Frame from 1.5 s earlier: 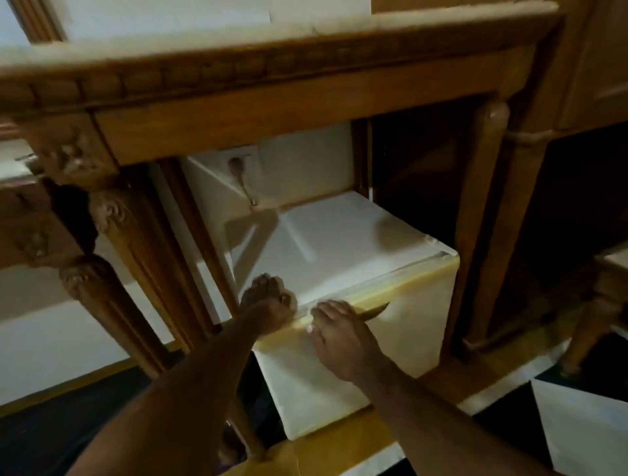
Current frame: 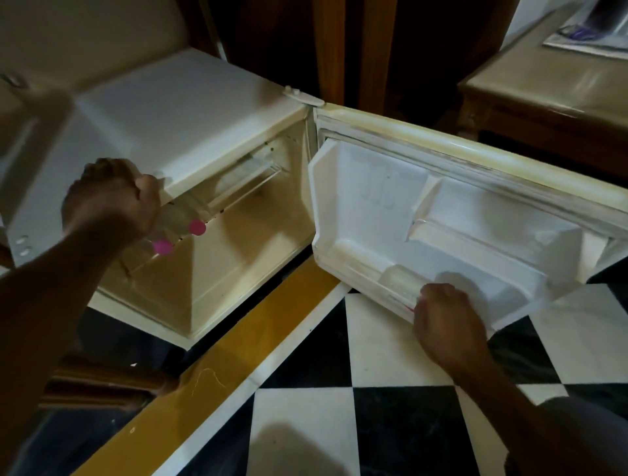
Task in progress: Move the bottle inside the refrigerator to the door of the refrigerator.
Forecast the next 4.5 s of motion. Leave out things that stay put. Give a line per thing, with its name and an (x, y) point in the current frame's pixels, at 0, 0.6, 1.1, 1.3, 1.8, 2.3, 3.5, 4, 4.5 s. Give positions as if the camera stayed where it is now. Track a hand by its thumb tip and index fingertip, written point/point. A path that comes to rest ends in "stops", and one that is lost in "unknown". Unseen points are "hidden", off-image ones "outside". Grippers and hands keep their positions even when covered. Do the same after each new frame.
clear bottle with pink cap: (408, 286) (388, 262) (341, 226) stops
clear bottle with pink cap: (182, 213) (182, 213) (182, 213) (182, 213) (189, 219) (370, 259) (366, 240) stops
clear bottle with pink cap: (151, 239) (151, 239) (151, 239) (151, 239) (151, 239) (151, 239) (173, 242) (355, 275) (395, 276)
left hand: (145, 177)/(123, 185) (143, 170)/(114, 175) (143, 168)/(119, 175) (142, 170)/(121, 174) (147, 167)/(129, 183) (146, 170)/(121, 183) (145, 169)/(122, 170) (149, 169)/(123, 178) (142, 177)/(120, 187)
right hand: (423, 299)/(432, 294) (396, 268)/(417, 273) (334, 206)/(352, 199) (292, 199)/(311, 182) (193, 224)/(201, 226) (355, 231)/(345, 209) (181, 247)/(192, 251) (369, 274)/(381, 265) (390, 240)/(413, 257)

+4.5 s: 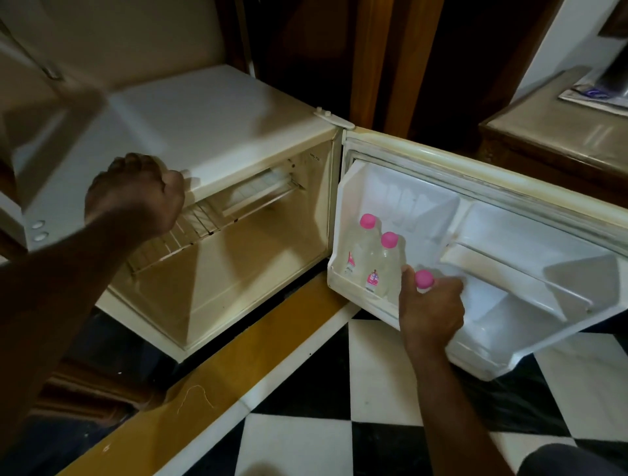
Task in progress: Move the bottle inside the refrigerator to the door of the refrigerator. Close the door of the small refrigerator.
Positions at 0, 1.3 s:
small refrigerator door: (471, 250) (488, 264)
clear bottle with pink cap: (416, 302) (413, 282)
right hand: (409, 266)/(432, 285) (407, 170)/(420, 135)

